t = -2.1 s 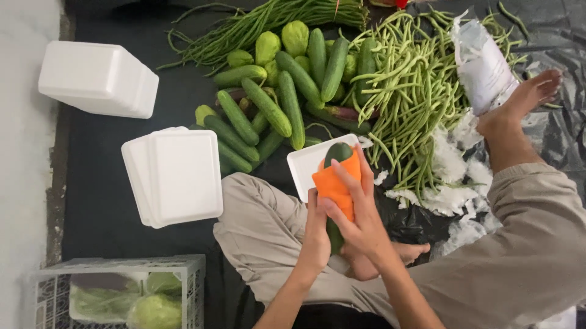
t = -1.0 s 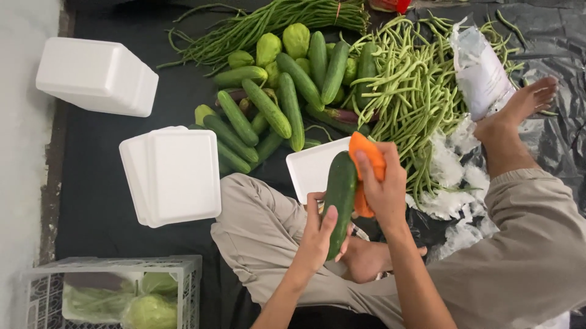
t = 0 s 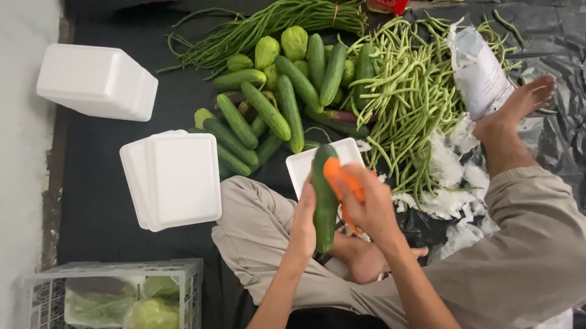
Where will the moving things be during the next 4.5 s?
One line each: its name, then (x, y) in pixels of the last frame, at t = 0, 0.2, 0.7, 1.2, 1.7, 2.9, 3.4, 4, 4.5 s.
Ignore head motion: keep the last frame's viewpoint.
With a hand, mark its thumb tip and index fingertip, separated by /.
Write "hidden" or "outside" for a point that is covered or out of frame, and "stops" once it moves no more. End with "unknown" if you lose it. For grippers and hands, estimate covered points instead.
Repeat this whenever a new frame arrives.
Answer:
dark green cucumber: (324, 198) (311, 192) (330, 205) (310, 192) (330, 196) (305, 192) (338, 201) (320, 192) (327, 193)
orange cloth: (343, 185) (336, 221) (352, 175) (337, 227) (348, 193) (330, 223) (354, 166) (333, 215) (338, 194)
left hand: (310, 183)/(323, 166) (288, 174)/(320, 176) (316, 178)/(337, 173) (311, 176)/(300, 170) (308, 180)/(337, 178) (279, 173)/(298, 160) (316, 180)/(336, 178) (294, 171)/(315, 169) (311, 174)/(320, 167)
right hand: (338, 184)/(341, 170) (324, 223)/(324, 206) (341, 171)/(349, 160) (324, 222)/(328, 207) (339, 194)/(349, 180) (325, 222)/(328, 209) (336, 160)/(351, 152) (333, 217)/(338, 205) (332, 196)/(343, 186)

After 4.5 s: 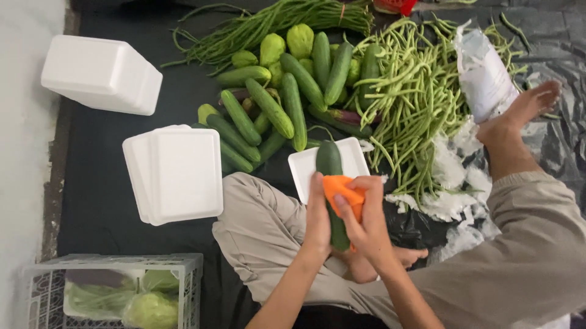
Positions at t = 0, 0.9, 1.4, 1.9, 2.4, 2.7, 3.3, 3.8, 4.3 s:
dark green cucumber: (333, 196) (320, 182) (348, 195) (326, 185) (329, 189) (323, 190) (310, 188) (324, 174) (367, 174)
orange cloth: (345, 196) (342, 214) (365, 178) (339, 222) (343, 191) (351, 204) (390, 206) (398, 203) (398, 203)
left hand: (318, 176)/(327, 169) (307, 167)/(323, 164) (343, 177)/(346, 167) (314, 168)/(315, 157) (319, 171)/(332, 168) (313, 173)/(325, 173) (285, 163)/(321, 192) (314, 168)/(313, 155) (283, 182)/(340, 188)
right hand: (339, 198)/(350, 189) (340, 210)/(344, 199) (365, 167)/(368, 163) (337, 220)/(338, 209) (344, 188)/(347, 178) (348, 198)/(349, 189) (395, 184)/(391, 181) (369, 197)/(353, 172) (400, 165)/(397, 156)

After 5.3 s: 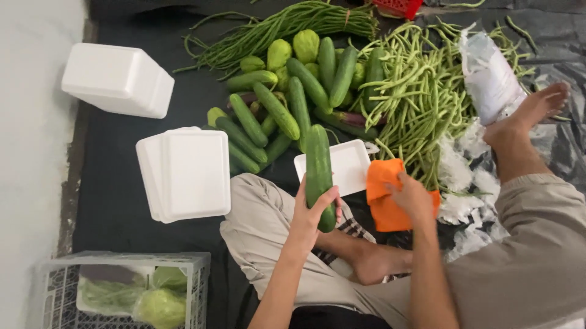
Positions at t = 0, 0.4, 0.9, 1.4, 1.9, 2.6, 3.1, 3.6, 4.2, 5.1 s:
dark green cucumber: (320, 178) (330, 181) (338, 192) (335, 190) (336, 186) (326, 187) (338, 185) (338, 204) (328, 191) (320, 194)
orange cloth: (394, 195) (377, 167) (355, 179) (377, 163) (352, 182) (346, 198) (355, 185) (357, 172) (349, 199) (340, 187)
left hand: (335, 188)/(329, 174) (318, 179)/(333, 182) (317, 190)/(345, 191) (311, 184)/(342, 198) (321, 191)/(342, 189) (312, 184)/(330, 188) (346, 199)/(329, 181) (345, 205)/(332, 186) (342, 193)/(328, 170) (309, 177)/(323, 168)
right hand: (386, 187)/(398, 178) (405, 179)/(400, 152) (327, 193)/(349, 205) (382, 159)/(390, 142) (327, 205)/(328, 192) (313, 228)/(323, 224) (358, 182)/(356, 173) (358, 155)/(363, 154) (348, 193)/(349, 180) (325, 190)/(336, 181)

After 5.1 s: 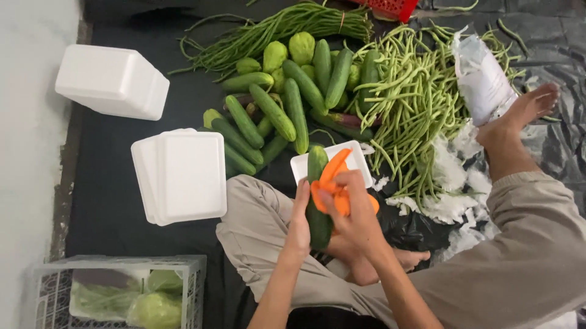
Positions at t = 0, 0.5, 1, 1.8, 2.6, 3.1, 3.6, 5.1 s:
dark green cucumber: (319, 196) (327, 199) (342, 210) (337, 193) (332, 194) (351, 204) (343, 189) (337, 189)
orange cloth: (340, 188) (347, 197) (356, 183) (349, 194) (345, 201) (365, 166) (349, 185) (358, 193)
left hand: (308, 179)/(321, 171) (331, 185)/(324, 183) (337, 197)/(335, 188) (325, 189)/(332, 173) (321, 185)/(329, 180) (350, 200)/(358, 187) (351, 202)/(340, 182) (337, 206)/(327, 193)
right hand: (324, 192)/(335, 183) (340, 188)/(343, 186) (344, 173)/(360, 171) (338, 187)/(349, 188) (332, 200)/(343, 198) (385, 155)/(384, 151) (368, 186)/(370, 177) (347, 187)/(355, 190)

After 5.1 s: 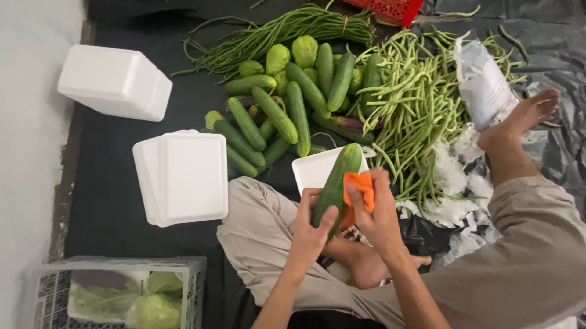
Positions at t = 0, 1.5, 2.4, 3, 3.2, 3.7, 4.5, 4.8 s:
dark green cucumber: (338, 190) (317, 175) (330, 184) (318, 178) (315, 179) (320, 183) (329, 189) (322, 182)
orange cloth: (359, 194) (340, 196) (341, 183) (345, 214) (352, 218) (361, 175) (346, 190) (349, 203)
left hand: (338, 207)/(327, 193) (329, 196)/(314, 185) (336, 199)/(328, 188) (325, 198)/(312, 181) (324, 195)/(311, 184) (324, 192)/(314, 186) (309, 191)/(325, 194) (306, 187)/(317, 188)
right hand: (348, 187)/(356, 190) (388, 202)/(392, 188) (348, 196)/(338, 164) (336, 208)/(345, 189) (345, 197)/(360, 215) (358, 186)/(364, 163) (345, 179)/(338, 169) (346, 179)/(353, 194)

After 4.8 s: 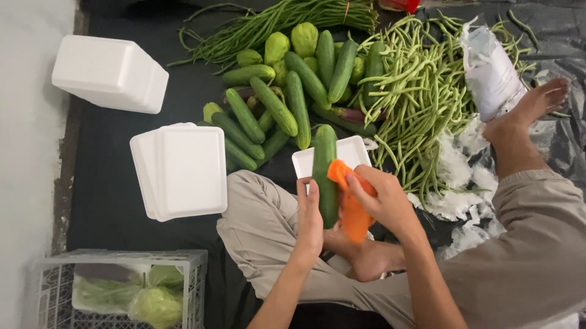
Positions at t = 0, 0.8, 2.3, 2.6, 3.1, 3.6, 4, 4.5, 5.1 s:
dark green cucumber: (325, 176) (335, 184) (338, 182) (340, 183) (329, 184) (341, 193) (314, 172) (349, 189) (355, 194)
orange cloth: (353, 198) (355, 179) (346, 172) (342, 172) (340, 179) (342, 174) (337, 197) (353, 185) (374, 178)
left hand: (309, 182)/(321, 183) (339, 195)/(327, 188) (352, 213)/(327, 177) (356, 213)/(331, 175) (334, 200)/(322, 184) (344, 205)/(329, 181) (308, 185)/(314, 180) (335, 199)/(343, 198) (334, 189)/(356, 198)
right hand: (350, 173)/(357, 189) (365, 155)/(355, 156) (340, 177)/(366, 136) (355, 169)/(365, 143) (358, 193)/(357, 192) (371, 186)/(367, 147) (357, 216)/(339, 200) (344, 176)/(347, 167) (385, 157)/(350, 157)

